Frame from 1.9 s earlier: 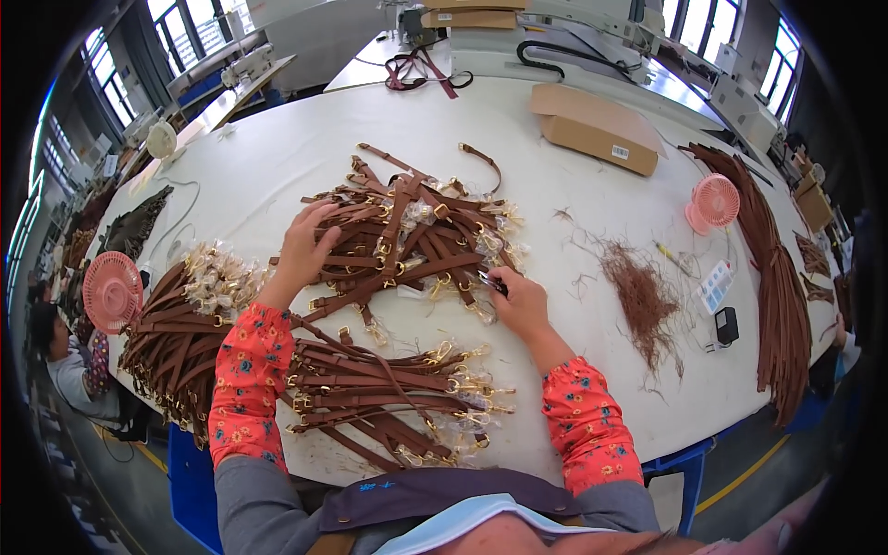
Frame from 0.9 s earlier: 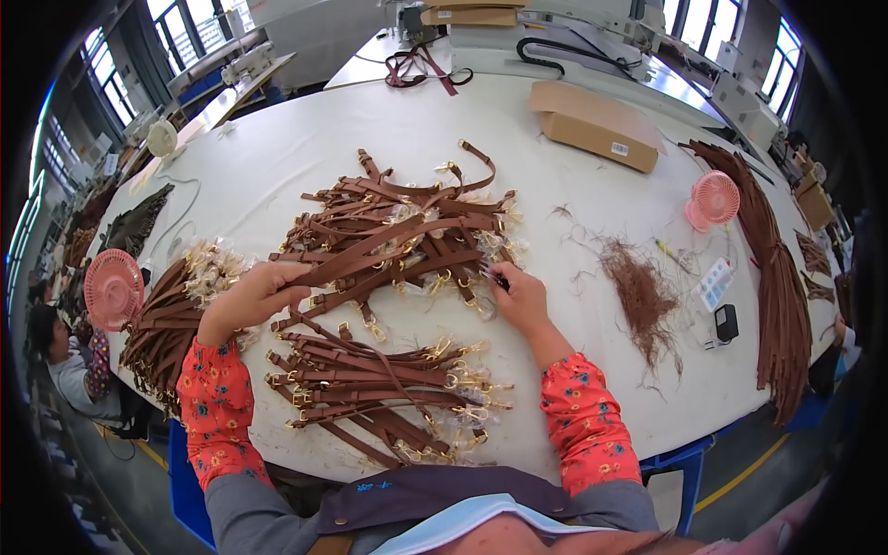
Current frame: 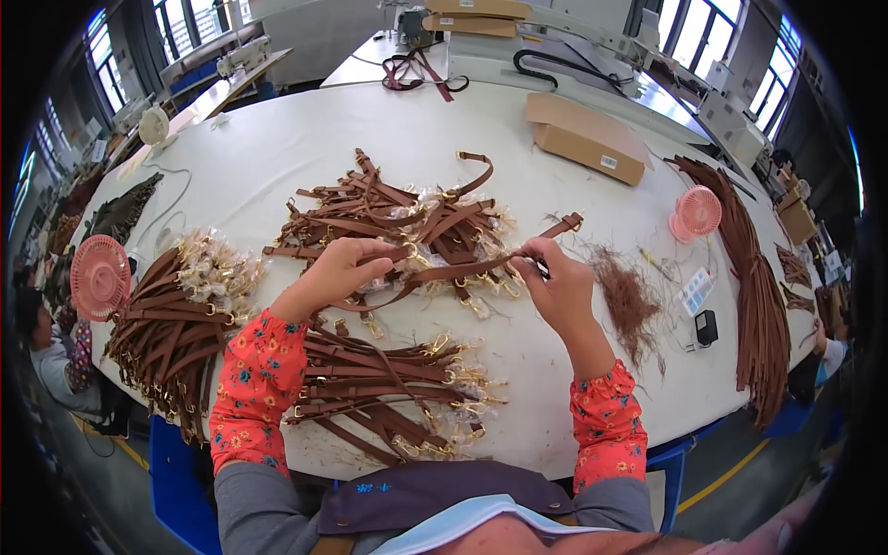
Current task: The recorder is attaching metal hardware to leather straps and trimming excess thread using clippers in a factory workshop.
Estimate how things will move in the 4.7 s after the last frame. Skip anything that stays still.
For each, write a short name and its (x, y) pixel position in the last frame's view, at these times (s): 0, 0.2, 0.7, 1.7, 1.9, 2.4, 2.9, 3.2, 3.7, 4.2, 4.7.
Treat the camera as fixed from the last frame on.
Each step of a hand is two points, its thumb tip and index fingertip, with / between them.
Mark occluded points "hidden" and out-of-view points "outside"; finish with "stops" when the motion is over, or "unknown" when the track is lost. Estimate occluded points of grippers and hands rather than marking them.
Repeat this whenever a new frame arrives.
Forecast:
black thread clippers: (537, 264) (520, 295) (521, 268) (429, 235) (452, 228) hidden hidden hidden hidden (537, 224) (529, 280)
bunch of brown straps with gold clasps: (354, 264) (340, 279) (341, 286) (341, 304) (337, 302) (353, 298) (350, 304) (351, 314) (350, 296) (338, 287) (331, 270)
brown leather strap with gold clasp: (488, 264) (492, 286) (492, 246) hidden hidden hidden hidden hidden hidden hidden hidden
brown leather strap with gold clasp: hidden hidden hidden hidden hidden hidden hidden hidden hidden (494, 215) (492, 275)
left hand: (391, 263)/(392, 255) (379, 266)/(380, 255) (377, 269)/(379, 269) (396, 303)/(403, 286) (397, 295)/(404, 291) (405, 306)/(427, 277) (405, 307)/(425, 293) (403, 323)/(422, 315) (407, 300)/(431, 288) (350, 282)/(348, 259) (353, 264)/(351, 267)
right hand: (512, 260)/(522, 248) (499, 291)/(504, 273) (497, 263)/(494, 239) (431, 241)/(429, 227) (441, 243)/(442, 233) (441, 280)/(439, 275) (461, 281)/(454, 269) (463, 283)/(459, 267) (470, 246)/(464, 240) (523, 221)/(526, 222) (512, 282)/(508, 274)

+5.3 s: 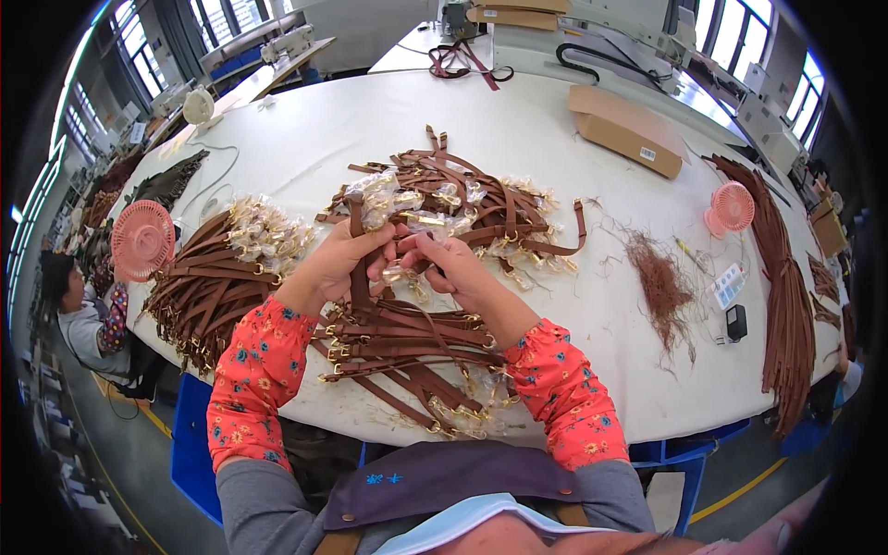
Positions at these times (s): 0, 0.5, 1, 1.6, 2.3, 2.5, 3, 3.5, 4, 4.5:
black thread clippers: hidden hidden (528, 263) (510, 274) (488, 255) (482, 250) (468, 239) (469, 244) (485, 264) (504, 289)
bunch of brown straps with gold clasps: (364, 243) (380, 247) (426, 262) (407, 260) (393, 241) (387, 238) (391, 241) (386, 243) (381, 248) (377, 260)
left hand: (392, 226)/(402, 232) (403, 229)/(404, 234) (445, 267)/(457, 245) (423, 277)/(429, 265) (407, 226)/(404, 238) (404, 224)/(403, 233) (409, 227)/(408, 236) (404, 226)/(402, 235) (404, 234)/(401, 243) (409, 266)/(408, 244)
right hand: (424, 231)/(402, 243) (438, 278)/(436, 278) (542, 247)/(508, 260) (518, 245)/(494, 259) (441, 242)/(444, 241) (444, 245)/(449, 240) (449, 242)/(453, 247) (452, 239)/(451, 240) (422, 257)/(411, 264) (502, 269)/(478, 280)

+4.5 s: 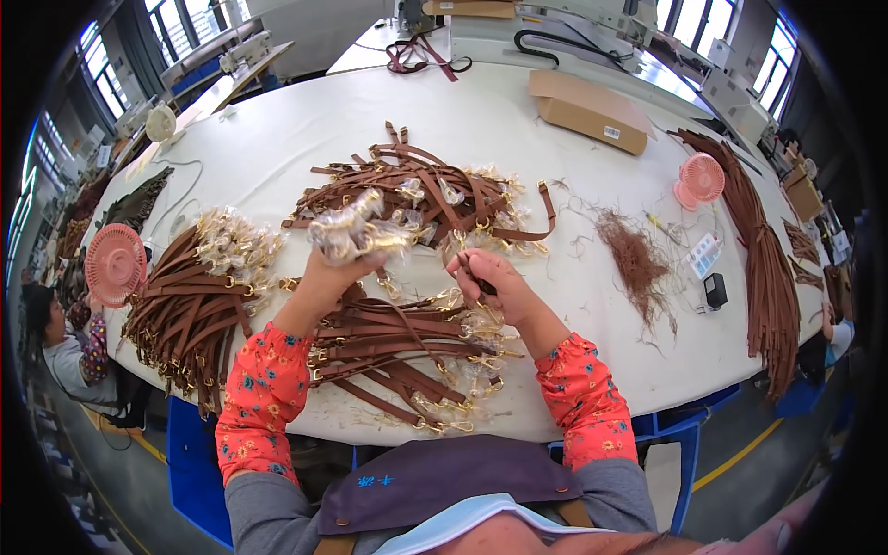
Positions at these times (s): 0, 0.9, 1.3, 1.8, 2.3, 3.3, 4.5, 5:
black thread clippers: (476, 277) (466, 243) (462, 230) (458, 234) (454, 239) hidden (449, 280) (545, 238)
bunch of brown straps with gold clasps: (346, 261) (334, 248) (296, 246) (306, 266) (284, 245) (287, 238) (234, 236) (372, 331)
brown leather strap with gold clasp: hidden hidden hidden hidden hidden hidden (362, 261) (458, 244)
left hand: (378, 264)/(376, 241) (327, 208)/(336, 207) (271, 192)/(281, 202) (275, 204)/(285, 210) (253, 192)/(256, 200) (264, 177)/(268, 189) (201, 197)/(203, 188) (415, 355)/(434, 329)
right hand: (471, 259)/(448, 271) (422, 221)/(418, 219) (450, 232)/(448, 229) (425, 257)/(424, 246) (440, 248)/(435, 237) (431, 255)/(435, 253) (441, 285)/(441, 269) (540, 234)/(528, 231)

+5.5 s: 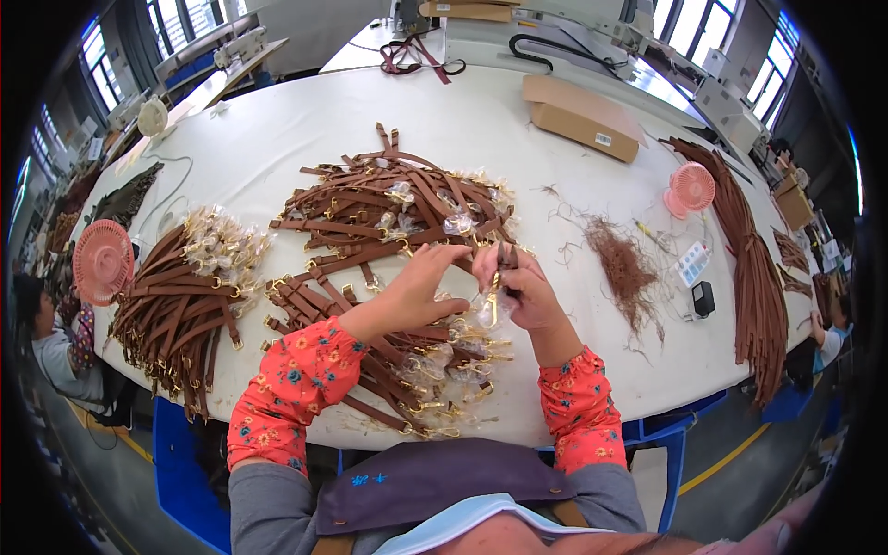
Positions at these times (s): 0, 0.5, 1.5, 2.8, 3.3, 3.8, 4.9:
black thread clippers: (506, 264) (462, 323) (459, 229) (478, 235) (513, 221) (505, 237) (453, 231)
brown leather strap with gold clasp: (465, 261) (438, 310) (407, 231) (256, 231) (270, 284) stops
left hand: (457, 292)/(465, 250) (441, 316)/(457, 281) (408, 212)/(427, 228) (305, 182)/(307, 166) (369, 251)/(385, 210) (371, 268)/(382, 237) (362, 291)/(381, 261)
right hand: (503, 276)/(490, 273) (450, 327)/(437, 326) (445, 236)/(449, 226) (462, 235)/(466, 230) (498, 224)/(495, 227) (482, 235)/(487, 219) (443, 237)/(448, 223)

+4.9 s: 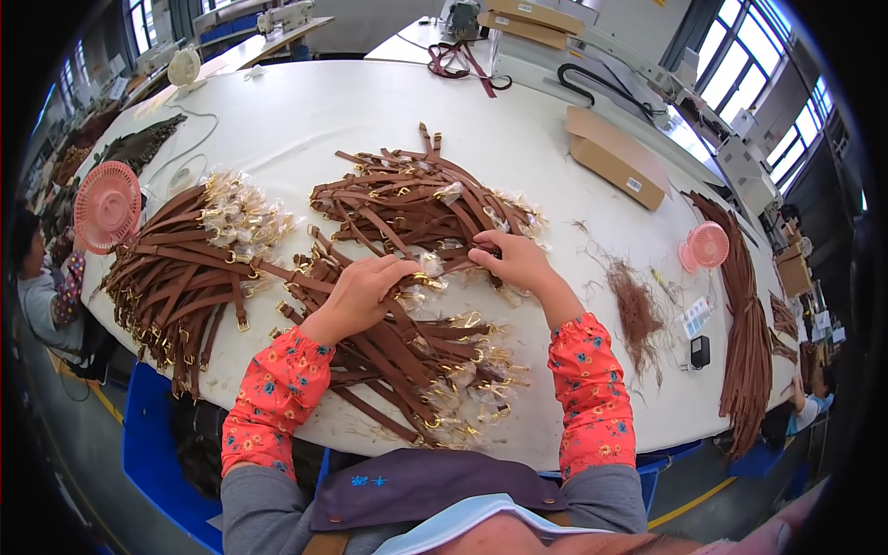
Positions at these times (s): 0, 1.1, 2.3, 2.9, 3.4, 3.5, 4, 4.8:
black thread clippers: (486, 248) (498, 279) (531, 219) (531, 248) (546, 241) (531, 245) (476, 323) (514, 258)
brown leather strap with gold clasp: hidden hidden (483, 197) (487, 197) (472, 212) (401, 274) hidden hidden
left hand: (389, 293)/(417, 266) (391, 294)/(422, 281) (428, 275)/(439, 243) (426, 193)/(427, 178) (393, 239)/(397, 224) (420, 280)/(428, 269) (440, 308)/(470, 284) (443, 320)/(468, 309)
right hand: (476, 253)/(481, 239) (506, 286)/(498, 264) (521, 241)/(527, 223) (517, 248)/(525, 233) (524, 243)/(534, 226) (510, 248)/(522, 226) (459, 335)/(456, 304) (495, 265)/(492, 260)

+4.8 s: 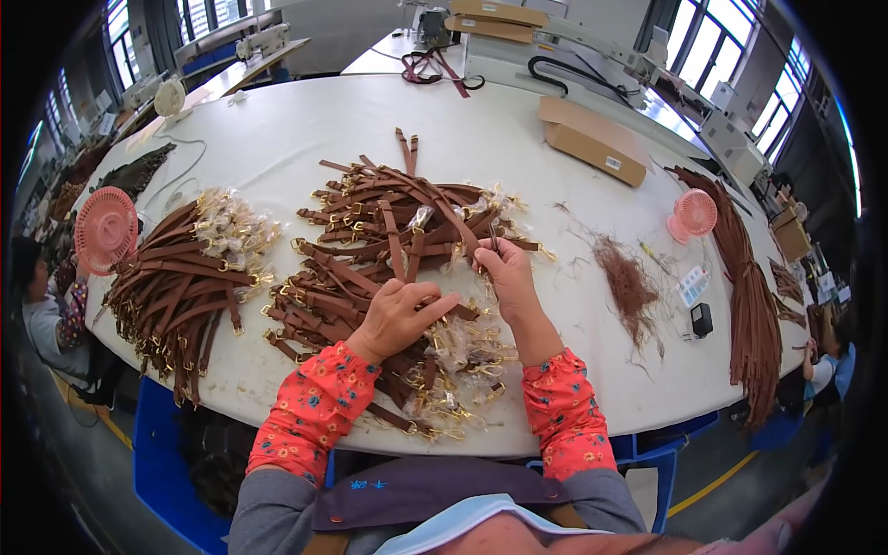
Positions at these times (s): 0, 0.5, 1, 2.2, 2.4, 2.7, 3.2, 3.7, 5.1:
black thread clippers: (494, 241) (479, 267) (465, 292) (426, 247) (433, 249) (444, 251) (455, 283) (461, 269) (401, 313)
small bunch of brown straps with gold clasps: (364, 284) (365, 280) (377, 281) (323, 302) (330, 322) (335, 321) (343, 324) (310, 350) (337, 349)
left hand: (429, 308)/(451, 294) (426, 307)/(440, 299) (422, 294)/(427, 282) (257, 213)/(268, 220) (290, 258)/(298, 246) (312, 295)/(312, 277) (327, 293)/(328, 284) (269, 280)/(278, 278) (333, 307)/(343, 294)
right hand: (476, 250)/(472, 246) (455, 271)/(453, 264) (456, 296)/(451, 283) (411, 250)/(400, 238) (380, 299)/(369, 276) (426, 262)/(428, 246) (432, 294)/(426, 269) (439, 272)/(434, 265) (384, 315)/(377, 303)

